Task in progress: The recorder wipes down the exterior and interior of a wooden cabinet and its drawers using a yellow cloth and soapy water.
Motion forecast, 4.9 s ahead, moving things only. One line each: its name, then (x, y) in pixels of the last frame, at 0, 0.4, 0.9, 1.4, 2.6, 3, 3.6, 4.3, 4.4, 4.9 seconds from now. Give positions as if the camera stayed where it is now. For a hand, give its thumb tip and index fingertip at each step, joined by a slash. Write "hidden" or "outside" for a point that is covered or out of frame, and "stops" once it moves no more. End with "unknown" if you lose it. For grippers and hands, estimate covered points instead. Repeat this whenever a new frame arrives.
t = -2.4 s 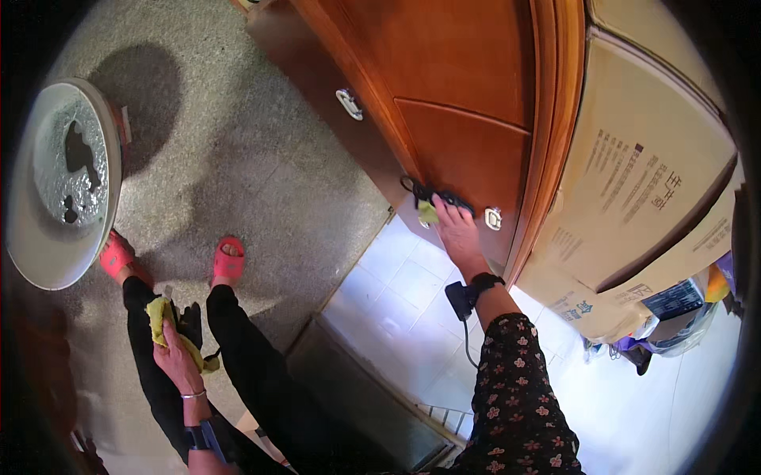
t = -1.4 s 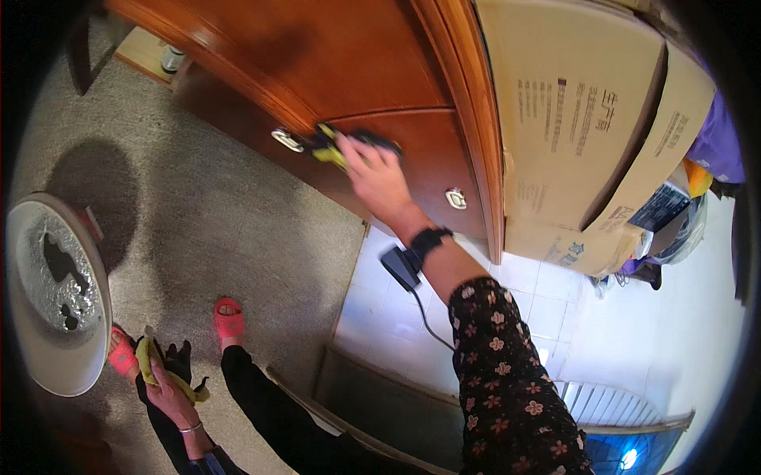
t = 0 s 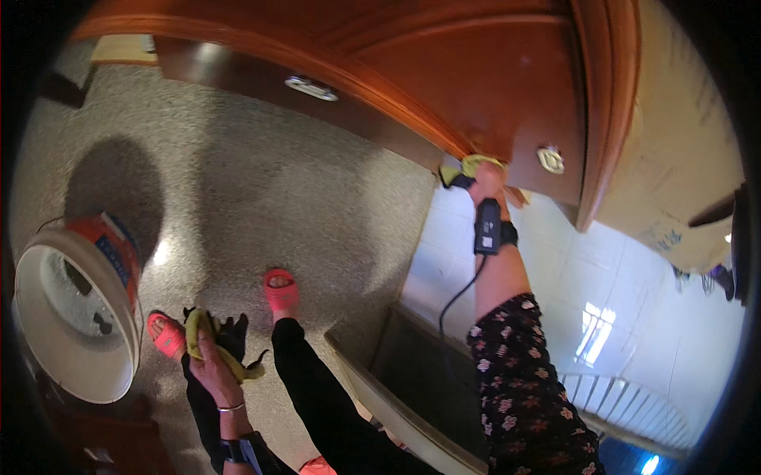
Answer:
yellow and grey cloth: (468, 170) (414, 116) (113, 20) (396, 163) (368, 129) (229, 105) (382, 143) (292, 113) (303, 116) (269, 239)
yellow and grey cloth: (216, 340) (205, 348) (188, 360) (206, 355) (210, 360) (201, 366) (211, 347) (197, 360) (198, 360) (203, 361)
wooden drawer with metal handle: (303, 95) (303, 95) (303, 95) (303, 95) (303, 95) (303, 95) (303, 95) (303, 87) (308, 84) (277, 191)
left hand: (216, 323)/(218, 308) (190, 342)/(194, 329) (168, 356)/(172, 340) (176, 350)/(182, 334) (179, 356)/(190, 340) (174, 358)/(183, 342) (180, 343)/(192, 327) (170, 353)/(182, 340) stops
right hand: (499, 174)/(501, 164) (410, 111)/(409, 123) (114, 38)/(130, 5) (411, 156)/(407, 146) (389, 126)/(378, 118) (260, 89)/(250, 83) (388, 144)/(385, 137) (343, 89)/(318, 85) (345, 90)/(324, 83) (300, 224)/(289, 217)

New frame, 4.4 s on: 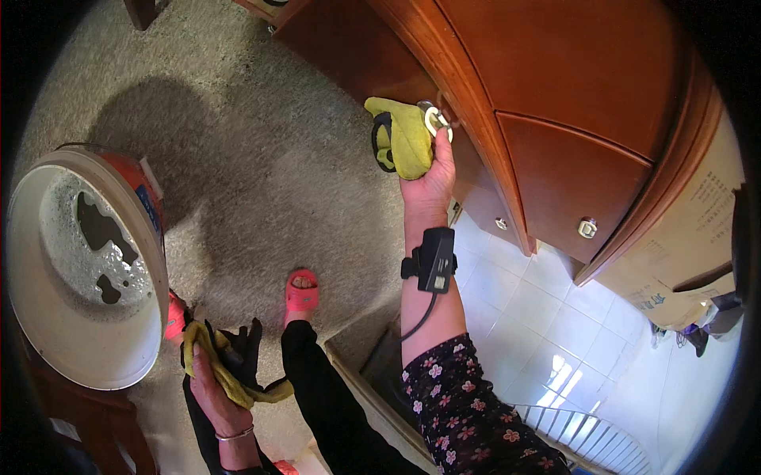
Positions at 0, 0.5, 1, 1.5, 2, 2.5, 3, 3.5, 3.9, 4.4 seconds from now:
yellow and grey cloth: (401, 137) (334, 244) (322, 259) (364, 172) (399, 149) (312, 12) (376, 102) outside outside outside
yellow and grey cloth: (226, 359) (230, 360) (231, 363) (230, 362) (230, 361) (229, 362) (226, 369) (226, 354) (245, 342) (231, 309)
wooden drawer with metal handle: (428, 113) (358, 201) (338, 219) (383, 133) (404, 100) (184, 117) stops
left hand: (193, 348)/(207, 333) (197, 352)/(209, 335) (200, 353)/(209, 333) (200, 353)/(210, 335) (197, 352)/(207, 335) (198, 355)/(208, 337) (192, 363)/(199, 343) (184, 343)/(190, 325) (215, 316)/(228, 306) (224, 298)/(234, 289)
right hand: (450, 130)/(428, 114) (371, 237)/(359, 227) (357, 250)/(343, 244) (403, 162)/(391, 152) (438, 136)/(422, 128) (328, 47)/(298, 24) (394, 128)/(378, 110) outside outside unknown

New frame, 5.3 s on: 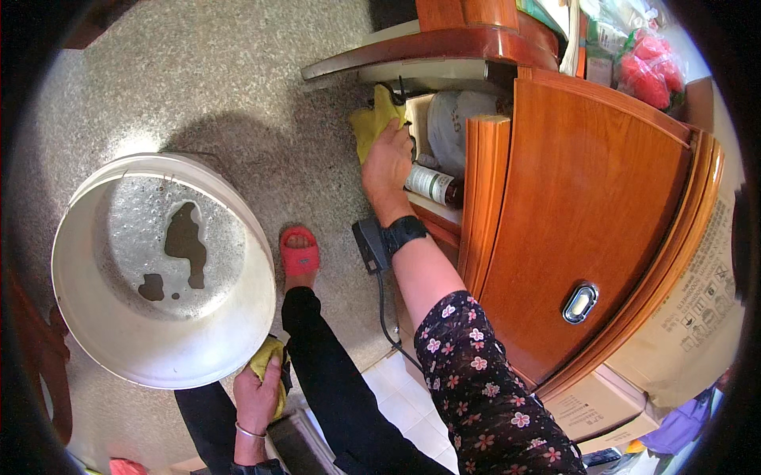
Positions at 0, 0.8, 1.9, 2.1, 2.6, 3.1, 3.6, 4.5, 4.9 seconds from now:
yellow and grey cloth: (378, 121) (373, 133) (291, 72) (300, 170) (394, 200) (385, 38) (316, 63) (311, 242) (331, 317)
yellow and grey cloth: (271, 366) (265, 370) (268, 378) (267, 374) (270, 371) (268, 375) (267, 395) (253, 397) (231, 367)
white plastic bucket: (164, 271) (164, 271) (164, 271) (164, 271) (164, 271) (164, 271) (164, 271) (171, 275) (189, 253)
left hand: (274, 361)/(275, 356) (265, 362)/(265, 355) (267, 360)/(266, 356) (268, 364)/(268, 358) (270, 363)/(268, 358) (269, 367)/(270, 357) (258, 375)/(270, 382) (215, 364)/(242, 358) (202, 341)/(203, 331)
right hand: (381, 144)/(400, 118) (372, 171)/(374, 160) (319, 89)/(315, 78) (339, 171)/(326, 158) (432, 207)/(418, 181) (409, 61)/(399, 27) (335, 76)/(328, 57) (347, 260)/(337, 245) (367, 349)/(354, 324)

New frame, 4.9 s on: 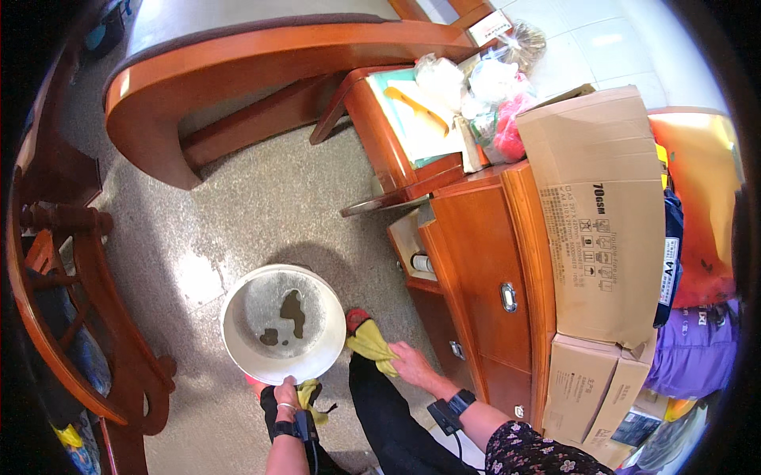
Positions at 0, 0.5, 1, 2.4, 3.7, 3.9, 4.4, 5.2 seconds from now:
yellow and grey cloth: (371, 343) (386, 353) (350, 348) (356, 182) (374, 199) (340, 183) (325, 130) (314, 141)
yellow and grey cloth: (309, 398) (224, 394) (254, 416) (305, 400) (351, 364) (354, 359) (361, 368) (340, 366)
white plastic bucket: (283, 324) (255, 331) (247, 325) stops
left hand: (290, 378)/(289, 376) (216, 370)/(213, 375) (243, 389)/(248, 399) (318, 411)/(309, 395) (365, 374)/(360, 369) (368, 371)/(363, 363) (373, 380)/(369, 372) (354, 363)/(353, 361)
right hand: (394, 360)/(385, 347) (405, 370)/(398, 357) (364, 364)/(358, 351) (372, 202)/(368, 196) (349, 213)/(349, 209) (351, 153)/(353, 151) (339, 131)/(347, 123) (333, 143)/(336, 138)

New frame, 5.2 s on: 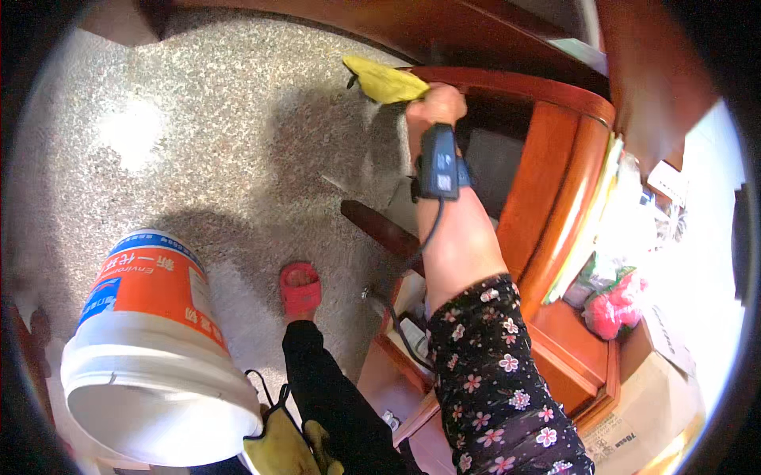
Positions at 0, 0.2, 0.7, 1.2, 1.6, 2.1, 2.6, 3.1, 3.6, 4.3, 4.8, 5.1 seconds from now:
yellow and grey cloth: (385, 81) (430, 88) (522, 133) (431, 298) (458, 372) (456, 372) (454, 372) (486, 370) (510, 286) (575, 119) (500, 172) (487, 283)
yellow and grey cloth: (285, 442) (286, 443) (263, 436) (260, 444) (457, 269) (525, 235) (539, 210) (583, 224) (606, 239) (609, 253) (590, 314) (626, 456)
stack of papers and folders with comb: (589, 223) (589, 223) (589, 223) (589, 223) (589, 223) (589, 223) (589, 223) (584, 225) (612, 224) (623, 217) (600, 230) (589, 231)
left hand: (309, 452)/(301, 435) (301, 460)/(291, 442) (272, 457)/(265, 442) (280, 471)/(260, 453) (486, 328)/(471, 312) (545, 256)/(536, 242) (575, 143)/(570, 115) (619, 200)/(589, 192) (639, 244)/(617, 240) (637, 264)/(627, 258) (633, 256)/(617, 236) (684, 397)/(657, 387)
right hand: (409, 105)/(416, 102) (480, 89)/(488, 86) (557, 131)/(579, 95) (445, 310)/(441, 297) (474, 383)/(471, 370) (455, 390)/(457, 379) (463, 391)/(464, 369) (496, 386)/(497, 362) (502, 310)/(540, 290) (570, 115)/(594, 119) (487, 207)/(504, 162) (451, 301)/(457, 275)

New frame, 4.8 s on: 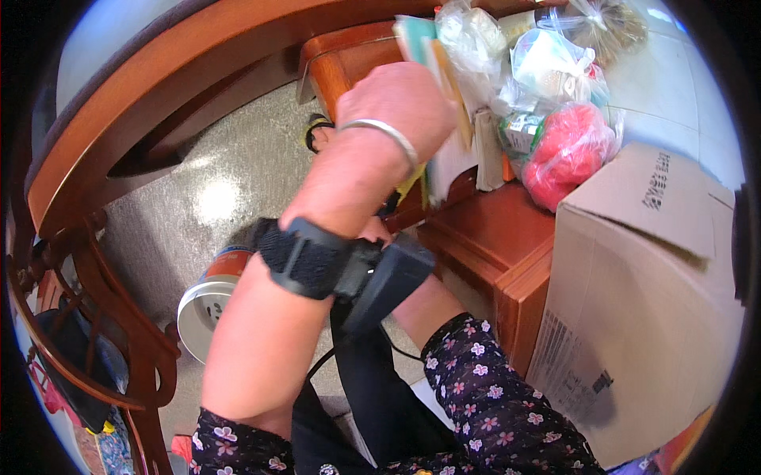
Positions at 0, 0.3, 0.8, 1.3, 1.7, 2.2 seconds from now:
yellow and grey cloth: (319, 131) (391, 198) (490, 148) (443, 183) (455, 205) (445, 281)
yellow and grey cloth: (410, 190) (268, 306) (287, 422) (293, 421) (303, 420) (297, 415)
stack of papers and folders with comb: (440, 101) (426, 111) stops
left hand: (449, 102)/(411, 102) (234, 241)/(259, 235) (271, 404)/(283, 401) (281, 406)/(293, 403) (288, 404)/(300, 403) (278, 402)/(290, 401)
right hand: (323, 155)/(320, 123) (358, 220)/(356, 201) (492, 181)/(494, 166) (447, 220)/(453, 208) (433, 236)/(437, 212) (429, 305)/(431, 286)

